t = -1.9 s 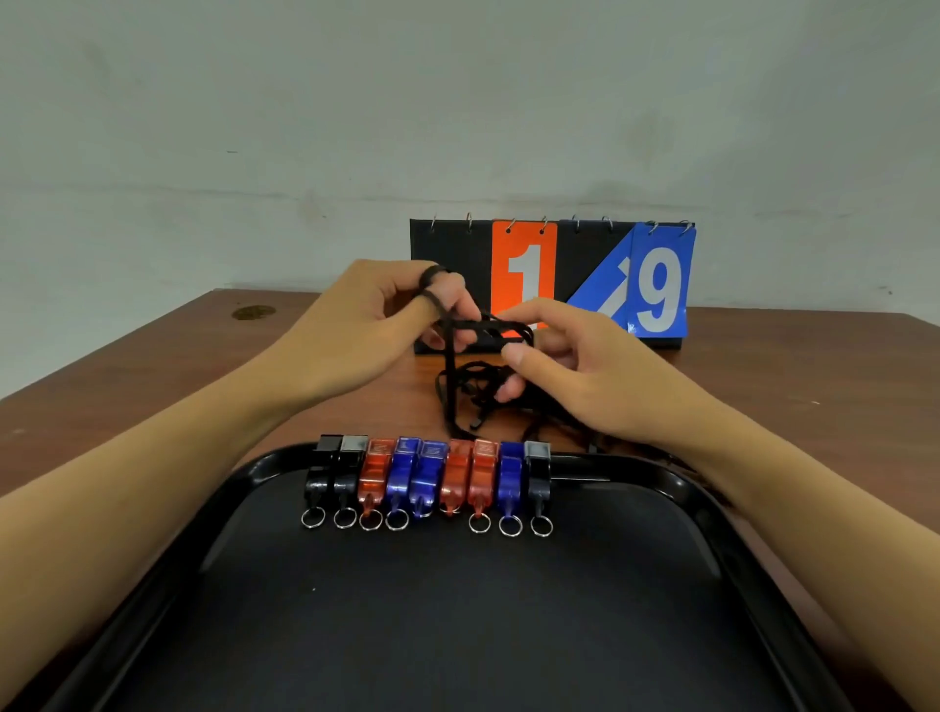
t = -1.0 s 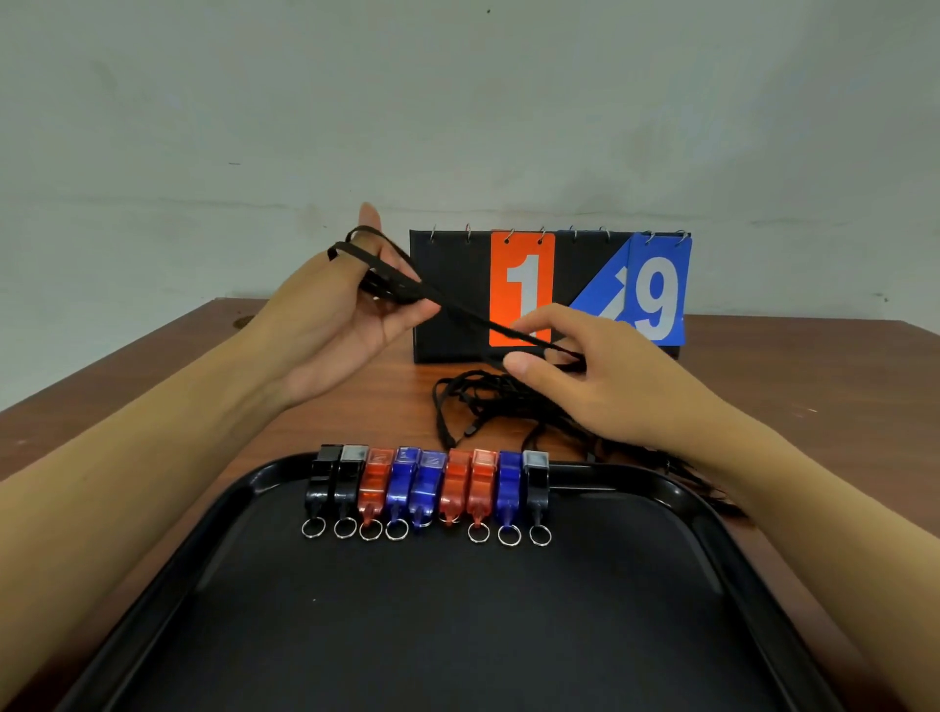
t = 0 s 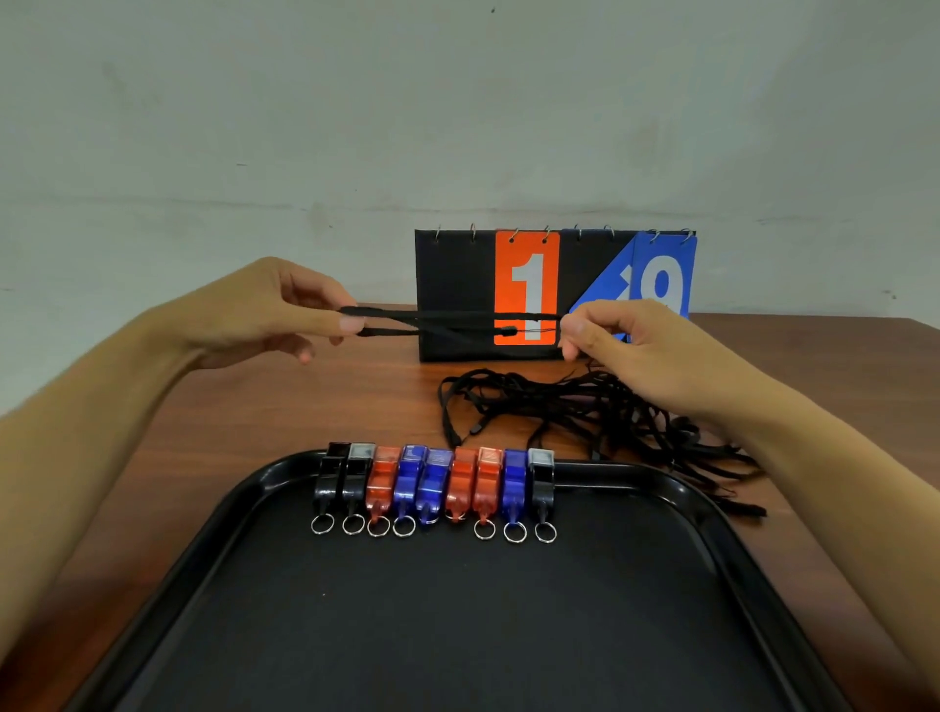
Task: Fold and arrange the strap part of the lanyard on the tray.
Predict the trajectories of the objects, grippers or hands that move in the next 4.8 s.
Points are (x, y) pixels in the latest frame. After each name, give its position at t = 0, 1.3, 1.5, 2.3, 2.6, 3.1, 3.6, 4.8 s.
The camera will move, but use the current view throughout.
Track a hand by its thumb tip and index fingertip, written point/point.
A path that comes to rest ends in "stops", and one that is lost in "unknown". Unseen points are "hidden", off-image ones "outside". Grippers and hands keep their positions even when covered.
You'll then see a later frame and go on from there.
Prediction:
black lanyard strap: (452, 319) (466, 532) stops
black lanyard strap: hidden hidden hidden hidden (471, 379) (465, 312) (444, 326) (467, 374)
right hand: (564, 318)/(561, 366) (559, 434)/(591, 484) (573, 348)/(577, 392) (496, 383)/(462, 407) (513, 396)/(477, 394) (527, 353)/(495, 347) (552, 330)/(514, 337) (505, 351)/(484, 340)

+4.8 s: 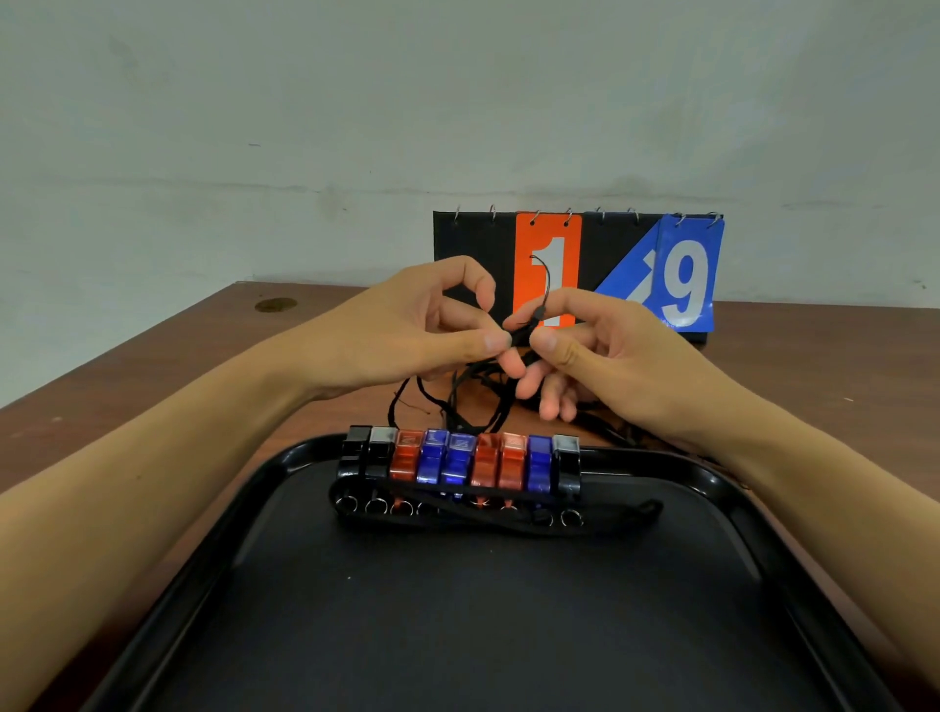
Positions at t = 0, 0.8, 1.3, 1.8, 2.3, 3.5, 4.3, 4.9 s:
black lanyard strap: (492, 357) (495, 328) (472, 467) (479, 496) stops
black lanyard strap: hidden hidden hidden hidden hidden (516, 354) (504, 314) (512, 329)
left hand: (499, 340)/(488, 321) (413, 323)/(421, 315) (393, 445)/(349, 439) (399, 444)/(346, 447) (451, 396)/(401, 422) (512, 358)/(506, 374) (423, 366)/(448, 343) (548, 375)/(554, 366)
right hand: (533, 334)/(509, 323) (591, 330)/(591, 336) (566, 446)/(568, 445) (626, 339)/(644, 376) (618, 429)/(589, 417) (532, 335)/(523, 336) (615, 251)/(587, 254) (570, 282)/(538, 262)

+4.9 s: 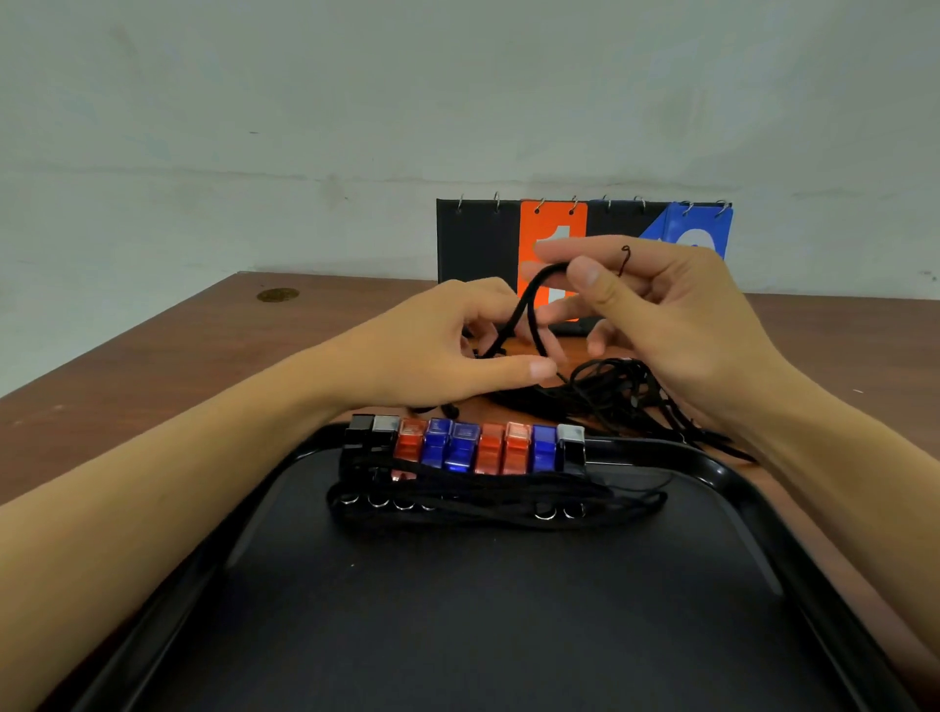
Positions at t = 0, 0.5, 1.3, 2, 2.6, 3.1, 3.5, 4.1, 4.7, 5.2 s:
black lanyard strap: (517, 316) (481, 258) (463, 334) (476, 289) (432, 332) (428, 287) (436, 258) (443, 275) (486, 277) (469, 431)
left hand: (554, 362)/(560, 354) (409, 281)/(409, 289) (479, 269)/(489, 289) (384, 231)/(405, 243) (456, 226)/(465, 253) (367, 231)/(369, 242) (347, 153)/(432, 228) (392, 159)/(501, 268) (394, 262)/(391, 262) (362, 422)/(338, 407)
right hand: (576, 268)/(545, 247) (674, 208)/(642, 217) (547, 316)/(535, 348) (638, 264)/(618, 301) (529, 354)/(518, 381) (584, 310)/(571, 327) (573, 323)/(548, 317) (550, 364)/(509, 348) (597, 297)/(587, 321) (580, 407)/(565, 408)

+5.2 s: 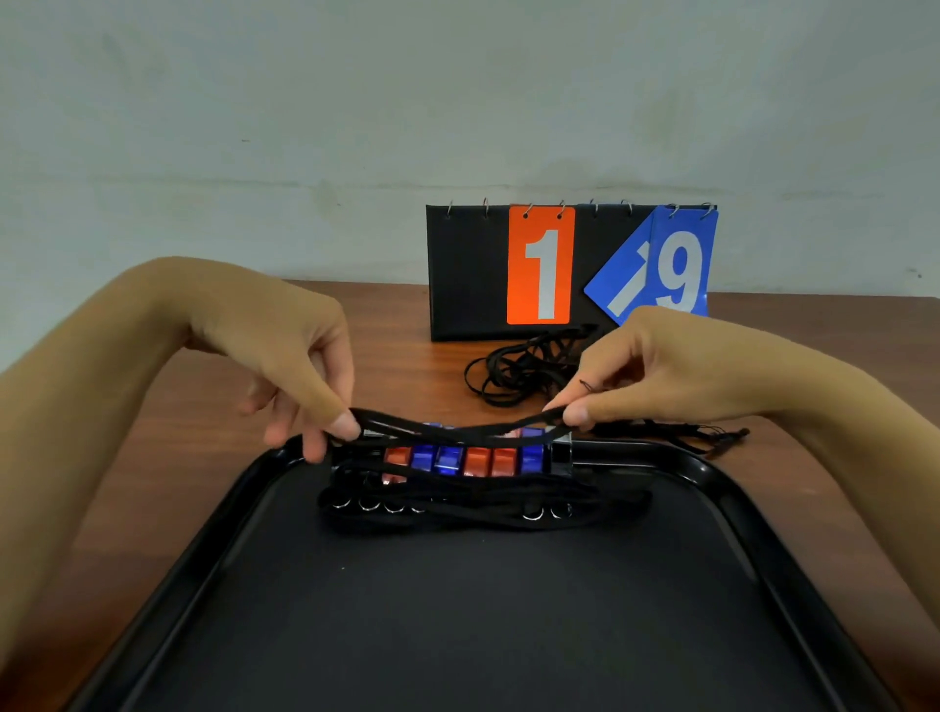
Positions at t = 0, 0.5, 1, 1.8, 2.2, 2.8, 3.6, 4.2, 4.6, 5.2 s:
black lanyard strap: (458, 435) (457, 472) (463, 476) stops
black lanyard strap: hidden hidden hidden (652, 400) (550, 342) (514, 328) (524, 304) (535, 322) (480, 268) (463, 328)
left hand: (352, 427)/(329, 413) (350, 449)/(312, 431) (400, 418)/(337, 421) (441, 377)/(372, 421) (502, 347)/(517, 310) (490, 307)/(522, 320) (493, 324)/(510, 307) (469, 301)/(477, 319) (370, 217)/(362, 220) (362, 234)/(375, 246)
right hand: (564, 410)/(550, 411) (565, 394)/(560, 428) (635, 388)/(647, 396) (642, 367)/(636, 366) (559, 331)/(538, 319) (526, 361)/(509, 319) (539, 322)/(542, 339) (535, 343)/(527, 349) (572, 325)/(554, 344) (588, 301)/(580, 348)

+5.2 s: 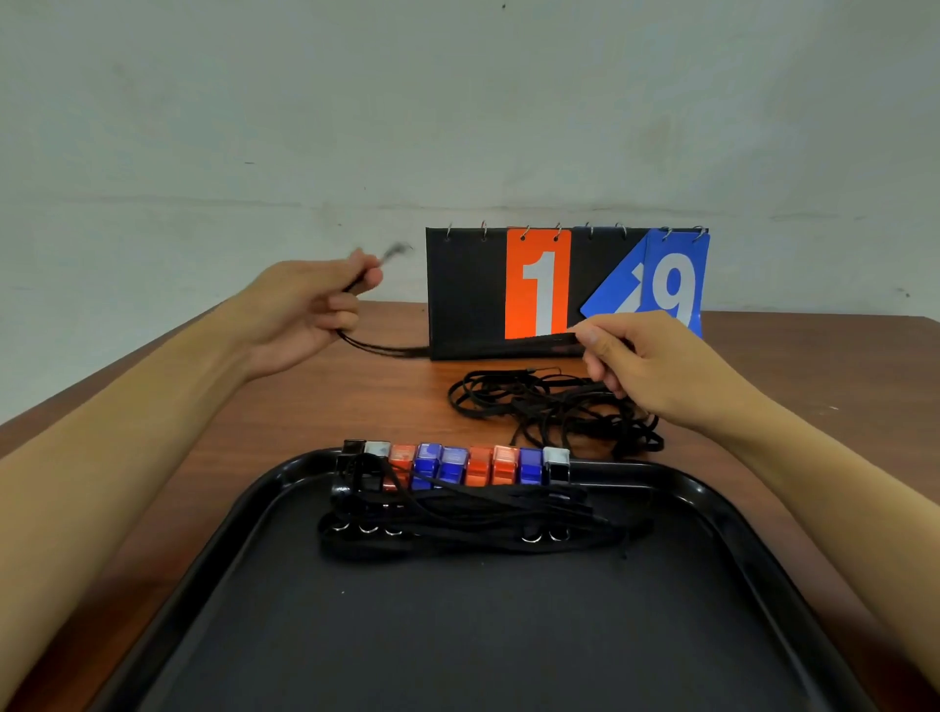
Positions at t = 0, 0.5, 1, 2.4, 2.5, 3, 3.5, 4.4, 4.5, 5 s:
black lanyard strap: (463, 348) (456, 383) (502, 322) (481, 503) stops
black lanyard strap: hidden hidden hidden hidden hidden hidden (494, 345) (495, 291) (494, 289) (493, 272)
left hand: (365, 258)/(377, 269) (496, 337)/(518, 338) (435, 330)/(443, 320) (443, 485)/(400, 495) (464, 447)/(417, 472) (490, 387)/(475, 412) (477, 380)/(491, 381) (462, 312)/(479, 237) (465, 312)/(482, 231) (447, 290)/(472, 218)
right hand: (585, 324)/(578, 369) (531, 353)/(513, 334) (591, 306)/(570, 311) (553, 427)/(563, 470) (565, 390)/(570, 446) (531, 369)/(515, 384) (540, 327)/(515, 346) (536, 358)/(526, 376) (532, 363)/(521, 379) (539, 353)/(523, 362)

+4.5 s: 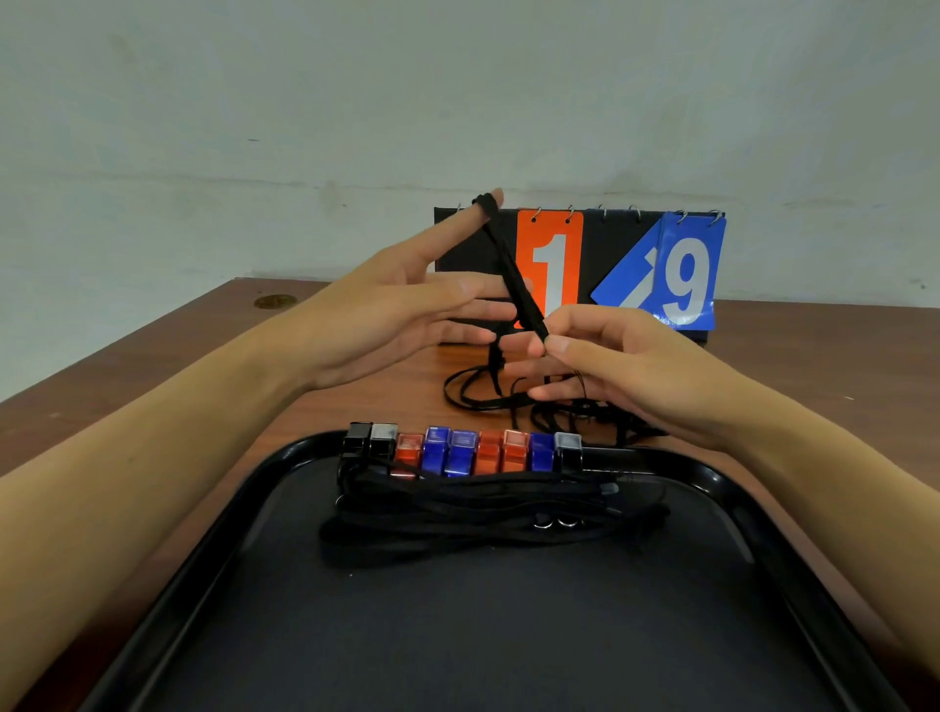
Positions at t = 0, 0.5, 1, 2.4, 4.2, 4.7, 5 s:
black lanyard strap: (507, 269) (507, 250) (502, 256) (479, 217) (488, 361) (478, 476) (475, 479)
left hand: (476, 292)/(495, 208) (459, 268)/(485, 193) (449, 260)/(474, 219) (428, 256)/(461, 223) (393, 366)/(376, 384) unknown
right hand: (545, 345)/(533, 362) (551, 335)/(536, 344) (550, 327)/(542, 347) (583, 301)/(574, 321) (590, 353)/(564, 359) (573, 470)/(583, 458) (562, 423)/(577, 428)

